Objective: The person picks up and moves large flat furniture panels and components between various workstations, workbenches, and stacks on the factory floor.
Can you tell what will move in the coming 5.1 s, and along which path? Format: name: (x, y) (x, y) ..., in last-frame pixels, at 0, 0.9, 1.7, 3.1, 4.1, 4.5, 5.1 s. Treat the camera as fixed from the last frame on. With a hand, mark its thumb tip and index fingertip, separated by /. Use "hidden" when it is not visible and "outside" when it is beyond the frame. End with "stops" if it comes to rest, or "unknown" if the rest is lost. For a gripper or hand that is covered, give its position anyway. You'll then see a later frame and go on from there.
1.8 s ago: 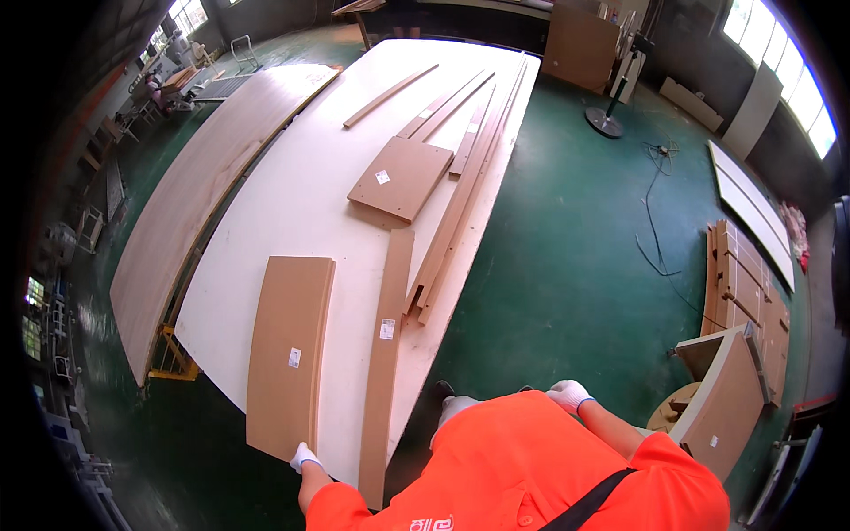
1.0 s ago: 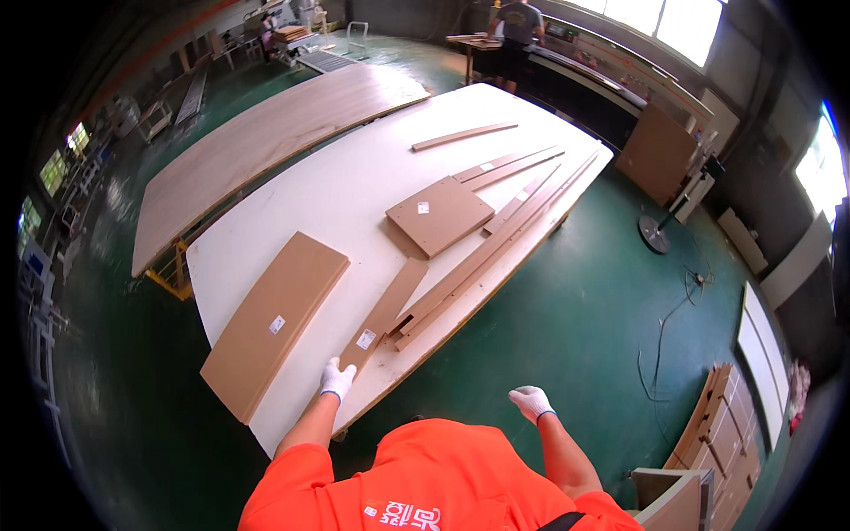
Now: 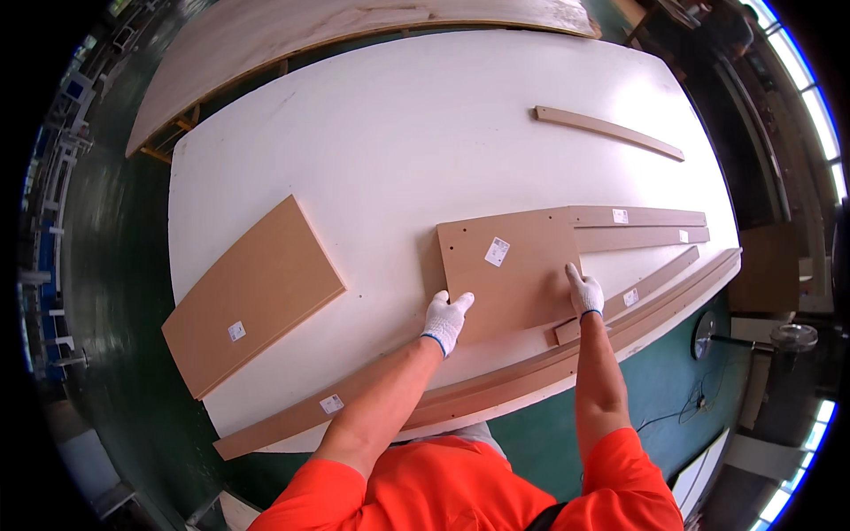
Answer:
square brown panel with drilled holes: (511, 271) (304, 268) (285, 286) (340, 287) stops
square brown panel with drilled holes: hidden (211, 334) (217, 342) (239, 350) stops
pair of flat brown slats: (640, 227) (640, 227) (640, 227) (640, 227) (644, 228) (610, 223) (602, 226)
narrow brown slat with label: (634, 295) (634, 295) (634, 295) (634, 295) (634, 288) (637, 187) (587, 133)
narrow plain brown slat: (612, 130) (612, 130) (612, 130) (612, 130) (612, 130) (612, 130) (568, 137)
left hand: (468, 293)/(459, 296) (179, 361)/(191, 366) (199, 364)/(185, 357) (372, 373)/(368, 357) (598, 252)/(602, 204) (558, 241)/(559, 198) (590, 241)/(599, 200)
right hand: (567, 267)/(577, 284) (359, 228)/(381, 249) (324, 267)/(352, 249) (572, 410)/(584, 394) (635, 291)/(629, 282) (663, 186)/(658, 172) (626, 165)/(624, 151)

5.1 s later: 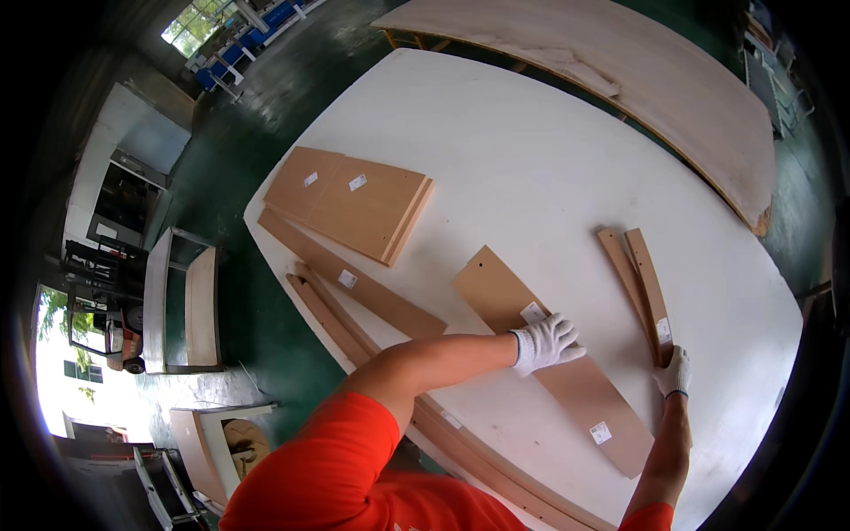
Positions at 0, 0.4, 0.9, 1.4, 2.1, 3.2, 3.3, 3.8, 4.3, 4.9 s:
pair of flat brown slats: (558, 365) (402, 266) (330, 216) (322, 215) (312, 211) (332, 214) (327, 212) (337, 220) (341, 223) (333, 216)
narrow brown slat with label: (656, 305) (549, 280) (381, 185) (363, 174) (344, 177) (366, 190) (365, 186) (365, 186) (354, 180) (350, 182)
narrow plain brown slat: (630, 285) (530, 274) (366, 188) (353, 185) (338, 188) (358, 201) (359, 198) (359, 198) (348, 191) (340, 189)
left hand: (535, 362)/(579, 344) (373, 271)/(408, 239) (307, 225)/(328, 199) (316, 228)/(320, 213) (315, 213)/(312, 192) (328, 235)/(323, 210) (316, 218)/(312, 197) (289, 183)/(286, 181) (303, 168)/(299, 156) (318, 218)/(322, 185)
right hand: (658, 365)/(669, 352) (569, 327)/(577, 306) (379, 206)/(390, 187) (356, 187)/(368, 168) (345, 184)/(355, 161) (355, 185)/(374, 165) (382, 186)/(403, 170) (428, 241)/(460, 248) (425, 208)/(458, 202) (368, 173)/(387, 158)

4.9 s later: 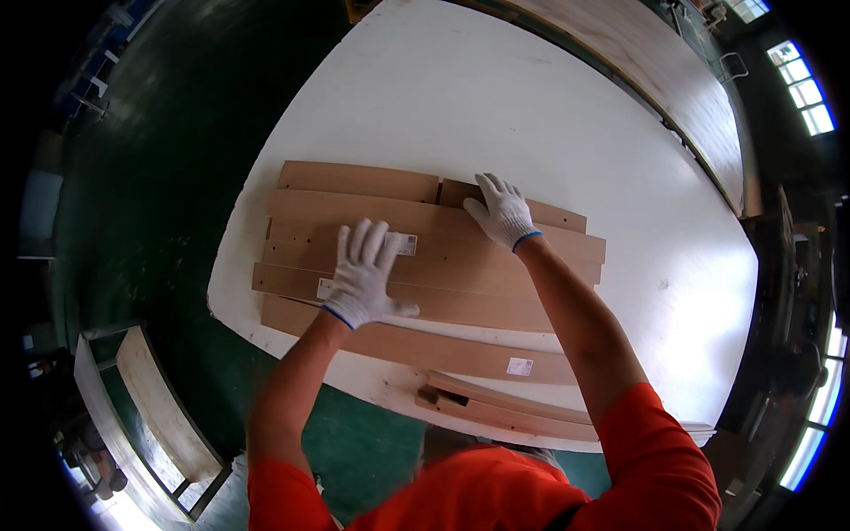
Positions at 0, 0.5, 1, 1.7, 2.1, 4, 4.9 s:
pair of flat brown slats: (425, 283) (407, 280) (422, 296) stops
left hand: (409, 296)/(391, 236) (424, 317)/(414, 264) (427, 398)/(390, 386) (460, 509)/(466, 502) outside outside outside
right hand: (468, 204)/(484, 175) (410, 193)/(419, 166) (475, 369)/(475, 337) (389, 494)/(384, 482) outside/(325, 530) outside outside

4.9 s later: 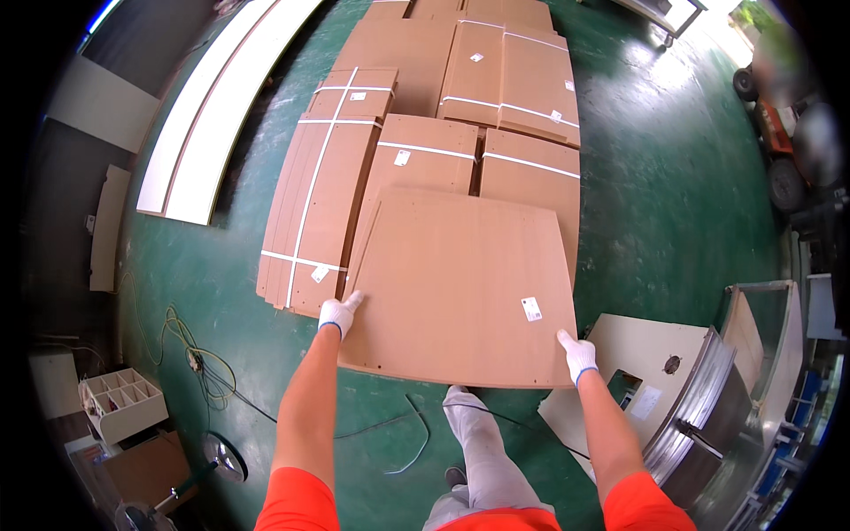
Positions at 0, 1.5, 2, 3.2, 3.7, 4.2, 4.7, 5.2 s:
wide brown panel with label: (458, 288) hidden hidden hidden outside stops
left hand: (360, 295)/(344, 311) (542, 524)/(540, 523) outside outside outside outside unknown
right hand: (559, 333)/(560, 341) outside outside outside outside outside outside outside

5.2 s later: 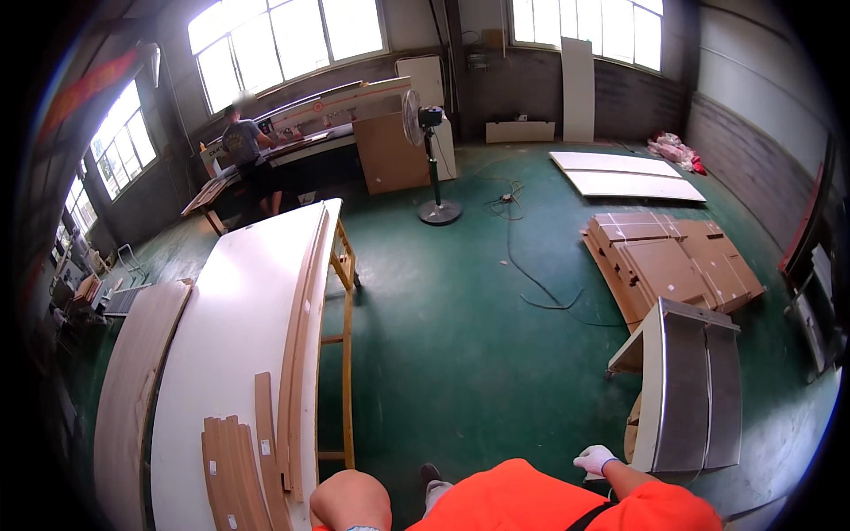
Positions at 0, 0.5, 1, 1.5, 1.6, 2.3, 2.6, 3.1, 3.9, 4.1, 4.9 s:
left hand: outside (450, 530)/(446, 521) (476, 462)/(472, 454) (385, 477)/(387, 483) (375, 462)/(376, 470) (368, 326)/(368, 327) (363, 339)/(365, 341) (356, 259)/(356, 261) (337, 212)/(337, 212) (326, 190)/(326, 190) (342, 132)/(349, 135)
right hand: (575, 464)/(580, 463) (570, 431)/(571, 429) (516, 437)/(517, 432) (448, 425)/(452, 423) (453, 416)/(459, 417) (497, 382)/(504, 390) (461, 281)/(466, 286) (436, 241)/(441, 246) (392, 174)/(395, 178) (390, 161)/(390, 161) (441, 122)/(438, 126)

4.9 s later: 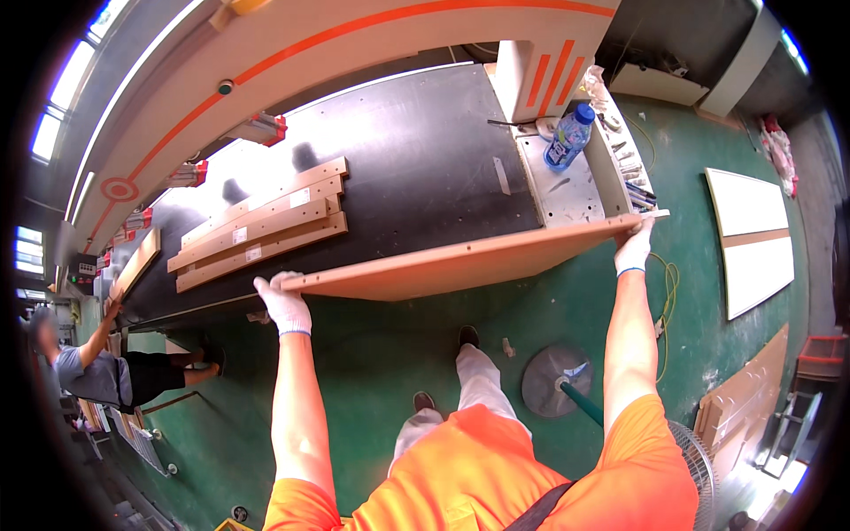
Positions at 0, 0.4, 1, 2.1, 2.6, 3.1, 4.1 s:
large tall brown panel: (465, 265) (452, 341) (393, 419) outside outside outside (785, 440)
left hand: (255, 278)/(288, 274) (249, 363)/(276, 363) (183, 323)/(198, 342) (519, 464)/(510, 486) (582, 519)/(574, 527) (598, 513)/(598, 510) (802, 415)/(794, 405)
right hand: (655, 220)/(631, 210) (639, 307)/(610, 316) (550, 528)/(529, 525) outside outside outside outside/(727, 521)

